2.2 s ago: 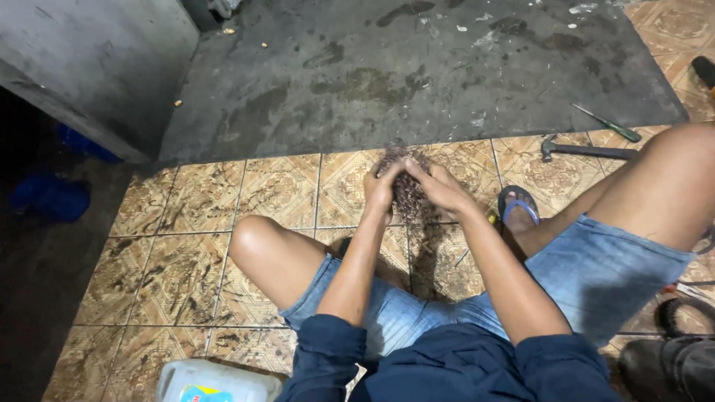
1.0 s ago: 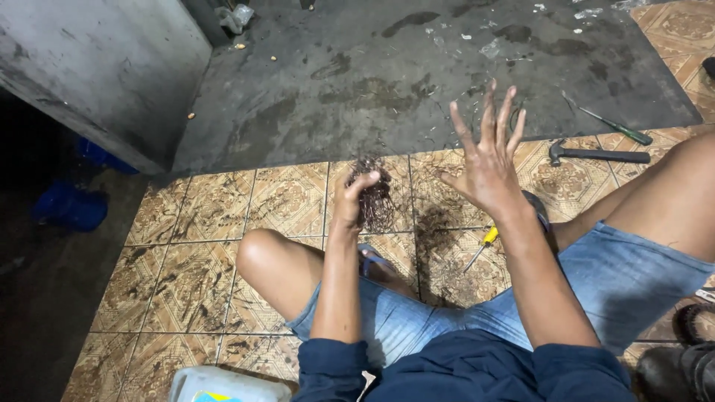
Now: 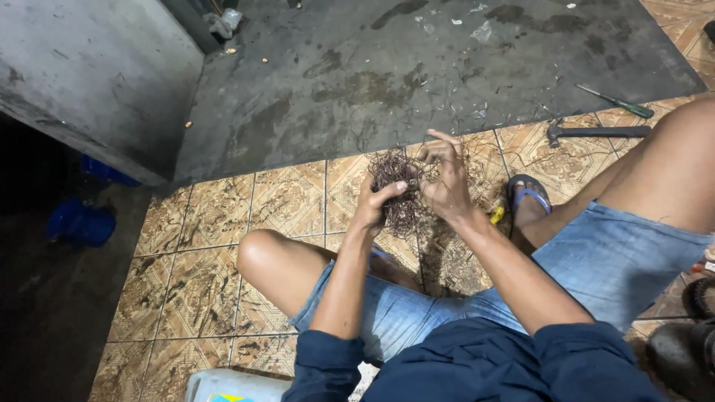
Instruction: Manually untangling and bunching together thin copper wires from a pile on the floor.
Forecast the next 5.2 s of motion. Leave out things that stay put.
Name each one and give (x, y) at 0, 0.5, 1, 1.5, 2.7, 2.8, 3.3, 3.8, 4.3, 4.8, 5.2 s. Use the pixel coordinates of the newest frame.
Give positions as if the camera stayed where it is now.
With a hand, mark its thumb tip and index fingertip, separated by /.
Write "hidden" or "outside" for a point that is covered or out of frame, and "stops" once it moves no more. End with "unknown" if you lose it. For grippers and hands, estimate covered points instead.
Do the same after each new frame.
tangled bundle of thin copper wire: (397, 188) (357, 181) (357, 185) (353, 180) (405, 174) (409, 168) (404, 185) (396, 177) (405, 177) (417, 168) (421, 167)
left hand: (395, 189)/(383, 175) (368, 170)/(338, 161) (378, 193)/(354, 160) (367, 178)/(352, 164) (415, 179)/(389, 155) (420, 178)/(396, 154) (381, 169)/(378, 166) (364, 164)/(366, 160) (377, 158)/(375, 158) (397, 158)/(387, 157) (404, 153)/(401, 146)
right hand: (417, 164)/(425, 152) (441, 164)/(441, 121) (423, 204)/(421, 107) (400, 189)/(412, 172) (421, 150)/(426, 138) (426, 158)/(424, 154) (436, 169)/(420, 167) (396, 205)/(411, 181) (396, 203)/(418, 162) (400, 195)/(429, 154) (401, 187)/(445, 156)

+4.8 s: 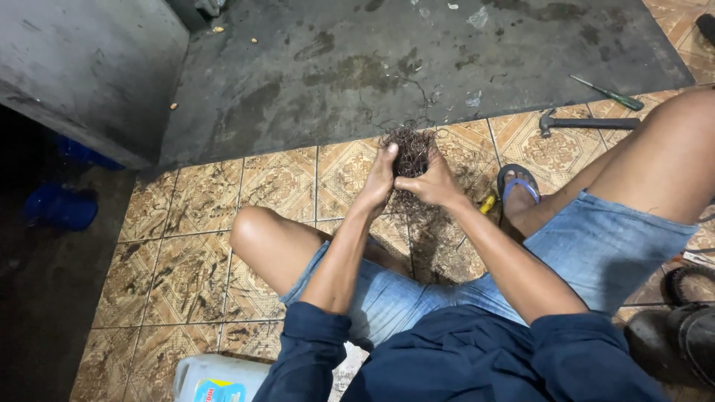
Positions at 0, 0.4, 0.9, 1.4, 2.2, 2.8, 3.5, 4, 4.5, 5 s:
tangled bundle of thin copper wire: (411, 155) (415, 154) (423, 169) (428, 155) (401, 155) (384, 188) (389, 172) (394, 171) (394, 175) (386, 171)
left hand: (392, 144)/(381, 143) (398, 139)/(395, 131) (425, 188)/(446, 140) (405, 180)/(422, 66) (420, 171)/(401, 136) (373, 180)/(373, 171) (382, 173)/(371, 162) (384, 169)/(375, 151) (394, 182)/(386, 166) (397, 176)/(381, 162)
right hand: (393, 182)/(423, 140) (394, 174)/(440, 143) (393, 173)/(436, 117) (417, 191)/(428, 142) (392, 197)/(404, 143) (421, 164)/(442, 95) (403, 206)/(408, 169) (409, 200)/(422, 169) (397, 196)/(423, 193) (396, 198)/(400, 186)

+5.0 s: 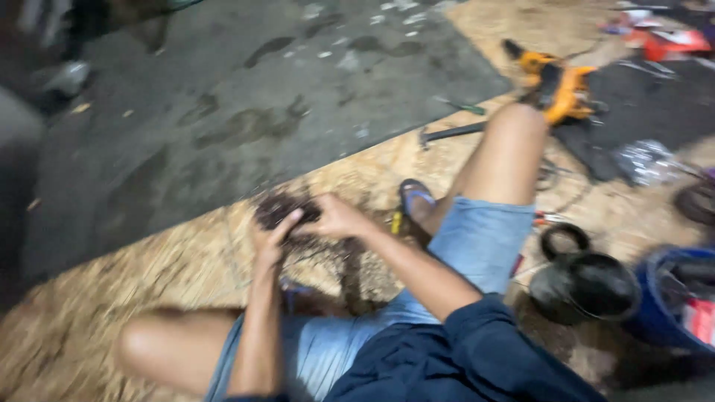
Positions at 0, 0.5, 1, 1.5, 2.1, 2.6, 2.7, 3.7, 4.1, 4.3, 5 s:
tangled bundle of thin copper wire: (286, 212) (281, 206) (298, 203) (298, 202) (309, 207) (329, 221) (325, 222) (335, 206) (337, 209) (331, 207) (328, 209)
left hand: (297, 215)/(281, 205) (301, 208)/(278, 202) (321, 209)/(300, 195) (312, 210)/(299, 199) (339, 220)/(315, 197) (343, 249)/(318, 208) (339, 250)/(313, 208) (353, 237)/(323, 196) (353, 236)/(324, 201) (355, 226)/(325, 194) (351, 230)/(319, 199)
right hand: (302, 235)/(303, 223) (305, 223)/(302, 184) (304, 221)/(305, 226) (300, 217)/(323, 233) (327, 166)/(314, 150) (325, 178)/(328, 190) (322, 181)/(320, 194) (345, 163)/(344, 177) (339, 171)/(341, 186) (333, 165)/(330, 181) (332, 169)/(325, 174)

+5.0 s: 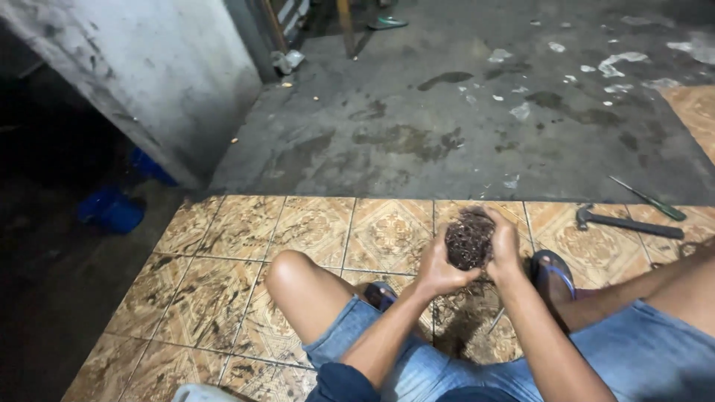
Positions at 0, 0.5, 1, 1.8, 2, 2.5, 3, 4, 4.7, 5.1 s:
tangled bundle of thin copper wire: (469, 240) (471, 242) (475, 244) (473, 243) (472, 243) (463, 243) (461, 234) (416, 216) (432, 208) (441, 209)
left hand: (487, 270)/(465, 228) (482, 276)/(457, 227) (480, 277)/(456, 229) (479, 272)/(461, 232) (479, 270)/(460, 228) (480, 270)/(467, 232) (479, 266)/(466, 229) (447, 221)/(426, 205) (452, 210)/(428, 199) (419, 189)/(412, 186)
right hand: (489, 206)/(479, 208) (488, 208)/(476, 212) (487, 211)/(479, 213) (488, 207)/(485, 204) (516, 195)/(569, 164) (464, 224)/(458, 198) (457, 228)/(460, 196) (434, 242)/(457, 191) (421, 248)/(441, 214) (440, 244)/(457, 217)

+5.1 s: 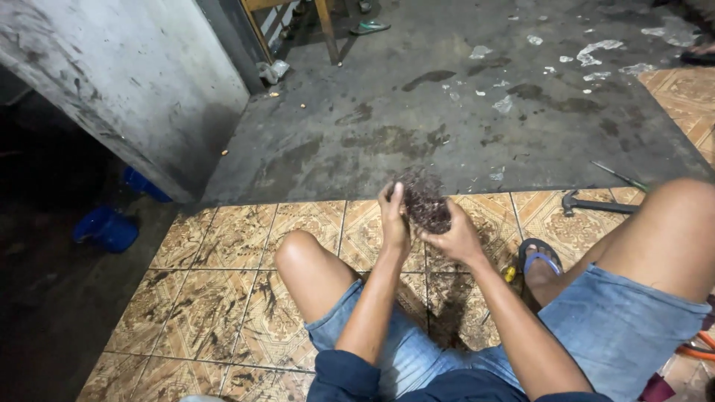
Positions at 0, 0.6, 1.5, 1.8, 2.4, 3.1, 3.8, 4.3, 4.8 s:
tangled bundle of thin copper wire: (425, 202) (456, 191) (428, 190) (430, 193) (428, 186) (420, 189) (350, 197) (391, 191) (447, 203)
left hand: (399, 184)/(395, 183) (435, 220)/(435, 208) (448, 215)/(429, 193) (446, 233)/(427, 189) (437, 216)/(423, 192) (440, 218)/(416, 195) (353, 189)/(351, 192) (402, 200)/(395, 195) (449, 234)/(433, 216)
right hand: (428, 237)/(442, 209) (448, 221)/(460, 202) (434, 214)/(442, 188) (429, 221)/(434, 182) (450, 206)/(446, 199) (444, 201)/(448, 198) (450, 206)/(433, 224) (490, 172)/(504, 170) (448, 204)/(482, 164)

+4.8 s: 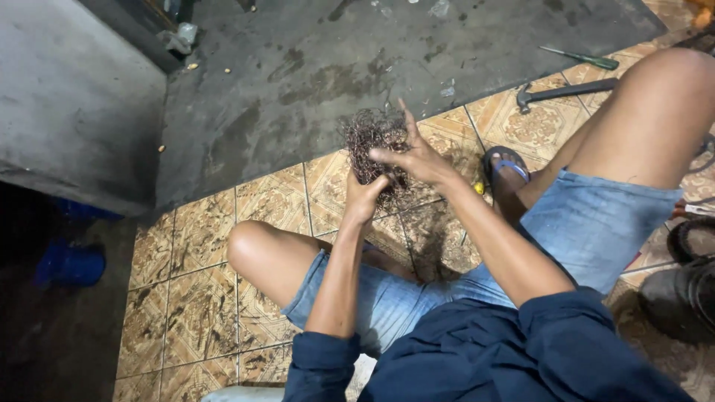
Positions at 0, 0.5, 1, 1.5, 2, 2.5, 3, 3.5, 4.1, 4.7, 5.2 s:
tangled bundle of thin copper wire: (377, 151) (375, 153) (385, 154) (365, 152) (302, 165) (344, 150) (366, 147) (379, 121) (485, 80) (446, 117) (398, 172)
left hand: (388, 181)/(371, 166) (395, 185)/(362, 170) (400, 176)/(371, 163) (370, 161)/(362, 159) (298, 166)/(302, 170) (373, 173)/(351, 169) (382, 166)/(370, 151) (307, 154)/(321, 131) (397, 157)/(388, 153) (397, 162)/(385, 157) (374, 169)/(375, 164)
right hand: (372, 154)/(401, 98) (373, 164)/(391, 125) (388, 140)/(403, 166) (382, 128)/(388, 129) (360, 212)/(368, 139) (372, 159)/(395, 113) (382, 166)/(390, 143) (427, 128)/(405, 120) (494, 101)/(428, 71) (518, 143)/(477, 83) (460, 158)/(444, 145)

